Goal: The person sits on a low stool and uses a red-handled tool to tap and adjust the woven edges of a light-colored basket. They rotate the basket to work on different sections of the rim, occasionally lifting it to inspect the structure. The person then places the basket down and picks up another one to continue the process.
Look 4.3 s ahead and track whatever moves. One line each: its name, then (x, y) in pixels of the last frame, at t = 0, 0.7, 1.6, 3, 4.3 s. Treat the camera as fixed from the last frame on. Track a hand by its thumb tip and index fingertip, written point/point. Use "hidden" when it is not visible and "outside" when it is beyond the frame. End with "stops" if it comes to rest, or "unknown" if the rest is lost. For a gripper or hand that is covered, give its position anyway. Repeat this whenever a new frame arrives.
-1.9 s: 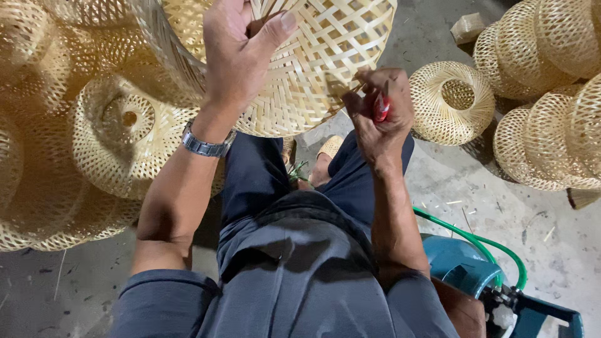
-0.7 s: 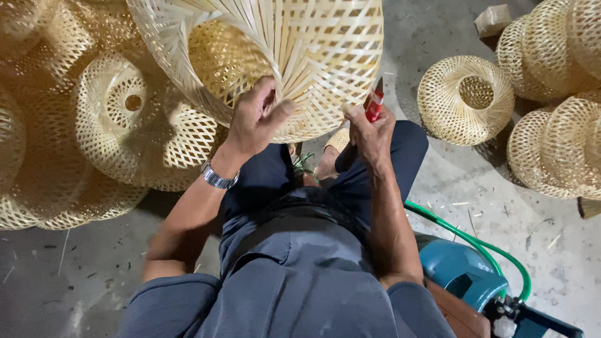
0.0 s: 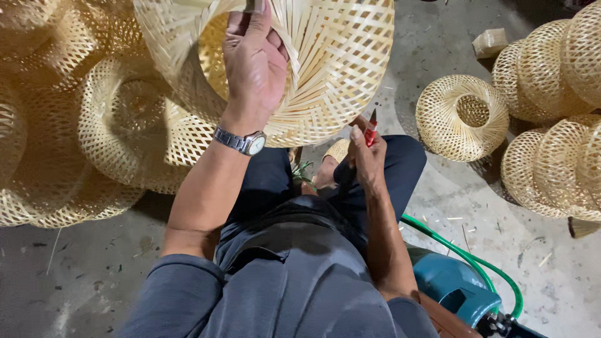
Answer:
large woven bamboo basket: (265, 47) (248, 34) (249, 30) (234, 63) (206, 61)
red-handled knife: (370, 134) (382, 131) (383, 118) (355, 106) (370, 109)
left hand: (260, 8)/(259, 11) (287, 42)/(282, 57) (307, 88)/(296, 90) (307, 76)/(314, 65) (289, 91)/(288, 70)
right hand: (355, 128)/(353, 116) (367, 120)/(365, 108) (364, 109)/(373, 91) (351, 114)/(363, 90) (355, 110)/(381, 67)

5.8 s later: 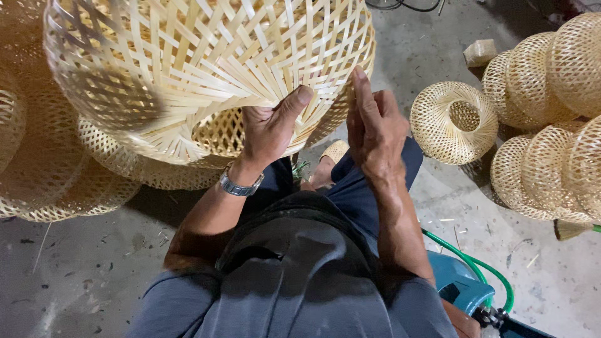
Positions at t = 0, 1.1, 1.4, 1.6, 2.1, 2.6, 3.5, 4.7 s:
large woven bamboo basket: (208, 56) (197, 57) (190, 55) (192, 58) (228, 51) (236, 68) (236, 74) (246, 71)
red-handled knife: hidden (357, 92) (358, 89) (351, 77) (353, 76) (356, 101) (357, 97) (388, 113)
left hand: (303, 94)/(308, 80) (303, 68)/(305, 50) (306, 76)/(310, 59) (303, 77)/(306, 63) (303, 65)/(297, 39) (308, 100)/(308, 80) (317, 103)/(320, 88) (292, 94)/(295, 71)
right hand: (352, 100)/(359, 72) (348, 87)/(387, 50) (341, 84)/(382, 43) (342, 84)/(357, 44) (339, 89)/(372, 44) (346, 103)/(378, 63) (349, 105)/(369, 68) (372, 108)/(412, 63)

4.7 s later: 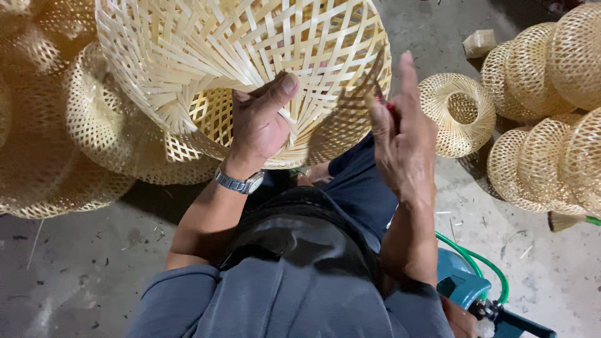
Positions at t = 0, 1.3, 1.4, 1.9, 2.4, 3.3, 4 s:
large woven bamboo basket: (242, 64) (226, 40) (232, 38) (238, 25) (235, 18) (253, 25) (252, 24)
red-handled knife: (388, 108) (393, 87) (392, 89) (385, 96) (387, 100) (388, 121) (382, 126)
left hand: (290, 89)/(294, 64) (295, 72)/(299, 43) (290, 70)/(293, 36) (258, 64)/(252, 16) (264, 72)/(259, 19) (241, 57)/(239, 49) (244, 71)/(246, 29)
right hand: (372, 102)/(413, 57) (374, 88)/(378, 65) (390, 76)/(394, 54) (372, 101)/(410, 48) (366, 99)/(402, 47) (404, 89)/(414, 53) (385, 97)/(379, 69)

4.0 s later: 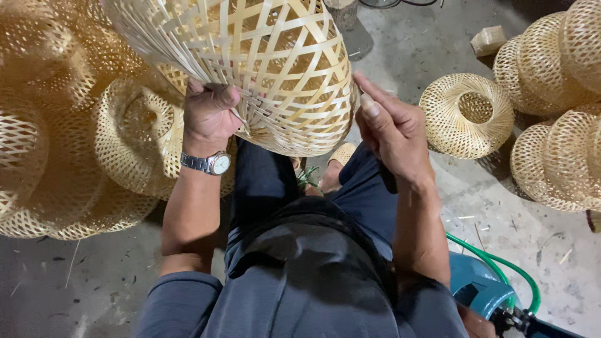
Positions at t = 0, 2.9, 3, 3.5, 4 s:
large woven bamboo basket: (235, 52) (292, 77) (283, 74) (279, 64) (247, 55)
red-handled knife: (370, 131) (394, 108) (385, 115) (406, 120) (380, 96)
left hand: (232, 95)/(229, 57) (252, 31)/(259, 27) (252, 27)/(260, 23) (268, 20)/(276, 14) (294, 31)/(283, 13)
right hand: (369, 104)/(361, 77) (363, 106)/(385, 63) (350, 122)/(372, 77) (382, 110)/(392, 87) (370, 103)/(396, 61)

